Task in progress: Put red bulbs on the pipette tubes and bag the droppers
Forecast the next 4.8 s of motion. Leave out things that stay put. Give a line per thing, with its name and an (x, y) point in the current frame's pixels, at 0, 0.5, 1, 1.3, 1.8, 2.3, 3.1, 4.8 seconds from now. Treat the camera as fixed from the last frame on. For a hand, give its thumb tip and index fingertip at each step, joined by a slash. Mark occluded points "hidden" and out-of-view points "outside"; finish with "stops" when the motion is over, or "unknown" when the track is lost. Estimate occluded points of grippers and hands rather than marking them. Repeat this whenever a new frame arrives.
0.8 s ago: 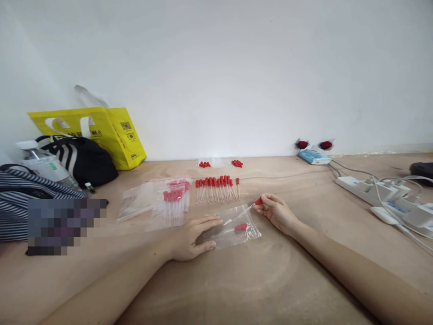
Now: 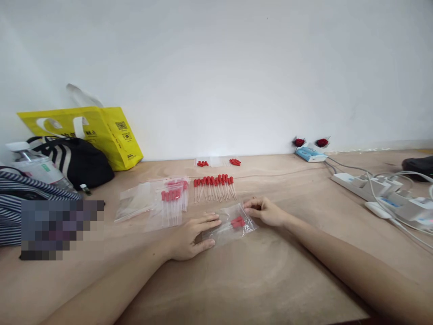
red-bulb dropper: (233, 187) (243, 188) (250, 189) (260, 199) (240, 212) (227, 219) (228, 220) hidden
red-bulb dropper: hidden hidden hidden hidden hidden (232, 188) (245, 184) (227, 219)

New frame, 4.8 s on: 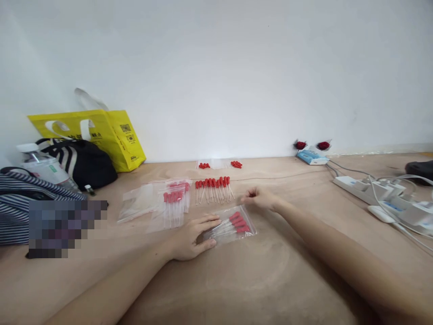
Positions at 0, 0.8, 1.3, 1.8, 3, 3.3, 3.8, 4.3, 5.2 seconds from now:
clear zip bag: (230, 226) (230, 226) (230, 226) (229, 224) (228, 226) (228, 225) (231, 224) (233, 222) (256, 189)
red-bulb dropper: (230, 188) (245, 184) (262, 198) (245, 207) (229, 220) hidden hidden hidden hidden
left hand: (215, 243)/(223, 223) (213, 244)/(221, 223) (213, 244)/(221, 224) (213, 242)/(220, 213) (214, 244)/(226, 224) (214, 244)/(226, 223) (214, 243)/(228, 228) (217, 250)/(229, 228) (148, 196)/(132, 200)
right hand: (241, 202)/(244, 204) (242, 179)/(242, 174) (263, 194)/(269, 187) (249, 200)/(255, 200) (240, 214)/(240, 213) (241, 211)/(236, 205) (239, 210)/(237, 203) (247, 210)/(253, 217) (244, 197)/(248, 188)

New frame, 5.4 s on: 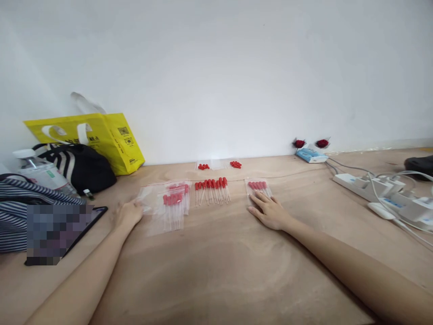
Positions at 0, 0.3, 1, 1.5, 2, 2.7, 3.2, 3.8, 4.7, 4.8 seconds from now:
clear zip bag: (139, 202) (191, 200) (230, 244) (216, 241) (219, 230) (226, 228) stops
red-bulb dropper: hidden hidden hidden hidden (225, 189) (255, 207) (255, 211) (254, 210) (236, 227) (232, 229)
left hand: (140, 198)/(137, 201) (185, 207)/(194, 195) (206, 226)/(213, 232) (220, 243)/(230, 230) (219, 244)/(219, 224) (221, 243)/(225, 223) (221, 243)/(225, 223) (221, 243)/(224, 223) (213, 243)/(224, 227) (215, 243)/(225, 225)
right hand: (250, 209)/(249, 197) (255, 204)/(254, 197) (250, 265)/(232, 246) (234, 196)/(231, 201) (223, 180)/(223, 181) (262, 191)/(263, 189) (261, 194)/(263, 193) (261, 194)/(263, 193) (244, 224)/(248, 221) (241, 226)/(244, 224)

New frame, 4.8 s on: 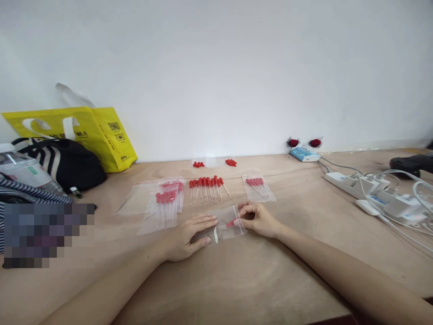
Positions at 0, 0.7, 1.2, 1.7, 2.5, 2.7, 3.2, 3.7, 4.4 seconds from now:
red-bulb dropper: (225, 188) (226, 187) (255, 190) (250, 203) (224, 221) (224, 223) (224, 223) (224, 223) hidden
red-bulb dropper: hidden hidden hidden hidden hidden hidden (219, 187) (228, 191) (246, 201)
right hand: (235, 223)/(238, 222) (222, 189)/(223, 181) (252, 189)/(259, 172) (253, 195)/(257, 191) (243, 204)/(237, 204) (227, 183)/(225, 184) (219, 176)/(218, 178) unknown

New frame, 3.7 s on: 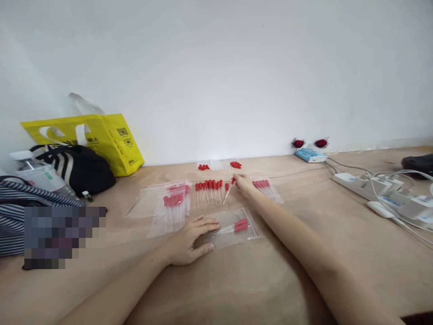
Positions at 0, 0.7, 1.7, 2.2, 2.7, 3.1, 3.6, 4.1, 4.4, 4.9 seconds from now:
red-bulb dropper: (234, 193) (253, 203) (232, 221) (231, 223) (231, 223) hidden hidden hidden hidden hidden
red-bulb dropper: (227, 192) (227, 192) (227, 192) (243, 193) (260, 194) (255, 202) (236, 218) (230, 221) (229, 218) hidden

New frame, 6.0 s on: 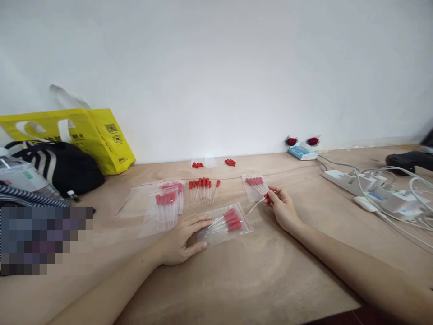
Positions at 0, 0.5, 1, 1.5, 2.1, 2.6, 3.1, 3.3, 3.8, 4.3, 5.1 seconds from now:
clear zip bag: (225, 225) (226, 225) (225, 224) (225, 224) (222, 224) (232, 216) (254, 191) (250, 191) (254, 191) stops
clear zip bag: hidden hidden hidden hidden hidden hidden (130, 202) (130, 202) (134, 200) (130, 189) (214, 245)
red-bulb dropper: (258, 203) (258, 203) (253, 213) (242, 218) (227, 230) hidden hidden hidden hidden hidden hidden
left hand: (206, 244)/(215, 223) (206, 245)/(215, 223) (207, 244)/(215, 223) (206, 244)/(214, 222) (207, 243)/(215, 223) (206, 246)/(214, 223) (206, 247)/(214, 225) (204, 237)/(211, 220) (135, 200)/(124, 207) (126, 193)/(125, 192) (209, 253)/(215, 224)
right hand: (269, 190)/(268, 189) (269, 191)/(270, 190) (262, 199)/(264, 199) (252, 212)/(256, 211) (242, 226)/(240, 227) (247, 202)/(254, 203) (258, 173)/(260, 170) (246, 179)/(245, 176) (211, 208)/(208, 199) (216, 202)/(214, 201) (219, 195)/(217, 194)

